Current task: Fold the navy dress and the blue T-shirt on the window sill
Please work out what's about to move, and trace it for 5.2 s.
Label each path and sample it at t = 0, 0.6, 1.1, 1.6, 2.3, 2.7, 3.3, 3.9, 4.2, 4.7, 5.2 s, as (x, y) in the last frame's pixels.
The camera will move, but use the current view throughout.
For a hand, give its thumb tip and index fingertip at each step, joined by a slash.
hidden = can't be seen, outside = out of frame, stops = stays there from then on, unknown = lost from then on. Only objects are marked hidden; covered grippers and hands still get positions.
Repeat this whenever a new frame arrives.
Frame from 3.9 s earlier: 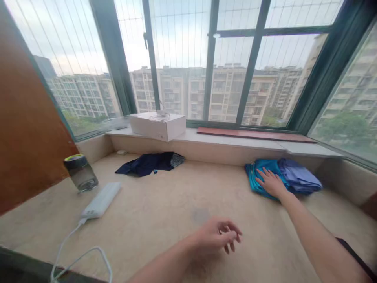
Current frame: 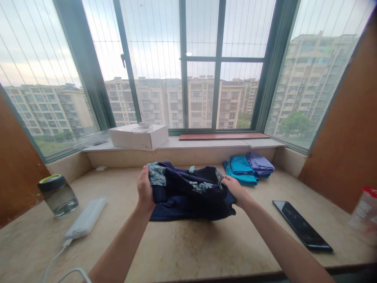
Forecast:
navy dress with patterned shoulders: (188, 195) (168, 187) (202, 225) (199, 228) (200, 231) (201, 226) (203, 233) (203, 234) (202, 234) (202, 233) (204, 227)
right hand: (219, 183)/(216, 181) (218, 153)/(212, 149) (217, 181)/(217, 177) outside/(213, 253) (253, 226)/(246, 224) (222, 183)/(222, 183) (225, 181)/(225, 180) (214, 187)/(212, 185) (215, 187)/(215, 181) (215, 187)/(209, 182) (227, 173)/(226, 172)

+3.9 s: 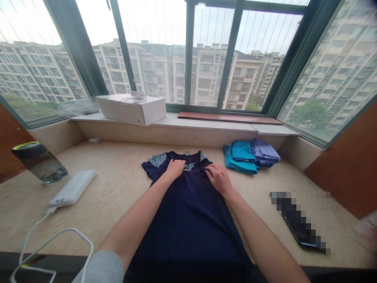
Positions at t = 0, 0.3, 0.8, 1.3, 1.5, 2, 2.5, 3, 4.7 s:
navy dress with patterned shoulders: (190, 214) (189, 214) (189, 213) (192, 208) (196, 209) (195, 210) (180, 209) (182, 208) (189, 200)
left hand: (184, 165)/(187, 163) (186, 160)/(187, 161) (182, 162)/(185, 157) (191, 160)/(190, 155) (190, 163)/(188, 158) (186, 165)/(188, 158) (157, 163)/(157, 159) (153, 160)/(154, 159) (181, 148)/(178, 146)
right hand: (208, 171)/(206, 169) (210, 171)/(210, 165) (209, 170)/(203, 165) (224, 158)/(224, 157) (226, 152)/(223, 151) (195, 168)/(197, 161) (193, 169)/(192, 161) unknown

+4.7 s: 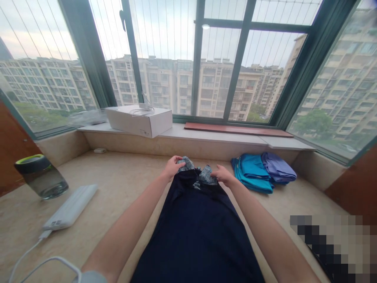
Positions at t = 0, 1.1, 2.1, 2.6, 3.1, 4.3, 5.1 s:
navy dress with patterned shoulders: (197, 224) (202, 203) (202, 211) (205, 237) (206, 257) (212, 214) (209, 224)
left hand: (188, 163)/(185, 159) (188, 159)/(187, 156) (169, 257)/(181, 238) outside/(166, 274) outside (199, 219)/(203, 203) (183, 228)/(191, 225)
right hand: (209, 174)/(214, 165) (221, 165)/(221, 162) (254, 251)/(242, 235) outside outside (239, 196)/(234, 187) (246, 247)/(233, 242)

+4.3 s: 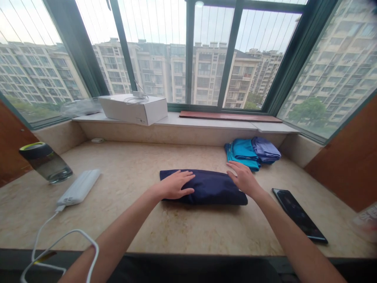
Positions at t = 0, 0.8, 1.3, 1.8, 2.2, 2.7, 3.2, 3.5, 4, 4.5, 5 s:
navy dress with patterned shoulders: (204, 188) (200, 193) (197, 204) (193, 197) (188, 191) (184, 200) (186, 221) (194, 223) (199, 233) (199, 210) (194, 196)
left hand: (193, 191)/(196, 180) (179, 196)/(185, 195) (178, 182)/(183, 176) (182, 202)/(184, 184) (173, 188)/(176, 181) (164, 193)/(168, 187) (160, 265)/(174, 235) (169, 264)/(192, 253) (177, 243)/(184, 240) (187, 205)/(187, 186) (185, 192)/(188, 177)
right hand: (227, 173)/(224, 166) (230, 208)/(220, 205) (222, 179)/(215, 172) (211, 204)/(205, 189) (211, 189)/(203, 183) (173, 263)/(174, 222) (198, 266)/(184, 253) (220, 262)/(201, 252) (227, 247)/(220, 239) (203, 187)/(201, 189) (204, 195)/(204, 175)

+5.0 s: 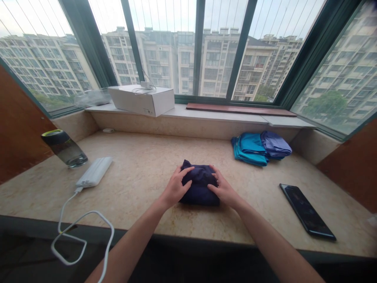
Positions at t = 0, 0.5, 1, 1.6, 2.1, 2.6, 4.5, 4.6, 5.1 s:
navy dress with patterned shoulders: (199, 185) (202, 179) (199, 171) (202, 171) (198, 168) (210, 163) (251, 132) (252, 136) (251, 139)
left hand: (190, 181)/(194, 167) (196, 172)/(198, 162) (195, 167)/(196, 159) (197, 170)/(203, 164) (195, 166)/(197, 160) (202, 179)/(203, 167) (203, 171)/(204, 170) (203, 171)/(204, 171) (201, 172)/(202, 175)
right hand: (209, 185)/(209, 166) (212, 183)/(208, 174) (201, 189)/(196, 176) (215, 164)/(210, 162) (204, 190)/(196, 177) (214, 165)/(211, 165) (263, 136)/(263, 133) (266, 140)/(267, 138) (244, 141)/(246, 136)

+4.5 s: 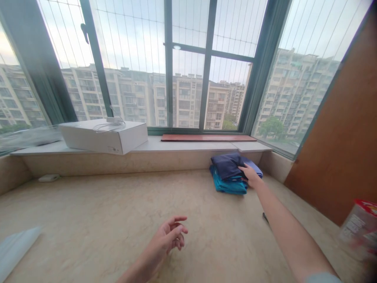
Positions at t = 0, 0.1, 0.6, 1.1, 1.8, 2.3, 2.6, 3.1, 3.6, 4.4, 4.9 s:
navy dress with patterned shoulders: (228, 165) (230, 168) (229, 171) (232, 172) stops
left hand: (185, 226)/(187, 220) (185, 226)/(187, 223) (183, 229)/(185, 228) (169, 219)/(158, 235) (166, 221)/(158, 234) (169, 226)/(160, 239) (170, 227)/(161, 240) (172, 232)/(163, 244) (174, 231)/(164, 245) (175, 228)/(166, 241) (178, 229)/(171, 239)
right hand: (239, 165)/(238, 162) (243, 168)/(243, 166) (223, 171)/(225, 165) (221, 188)/(222, 181) (209, 209)/(205, 209) (205, 217)/(202, 223) (205, 220)/(201, 223) (206, 219)/(202, 223) (202, 225)/(200, 229) (205, 221)/(200, 222) (208, 217)/(202, 214)

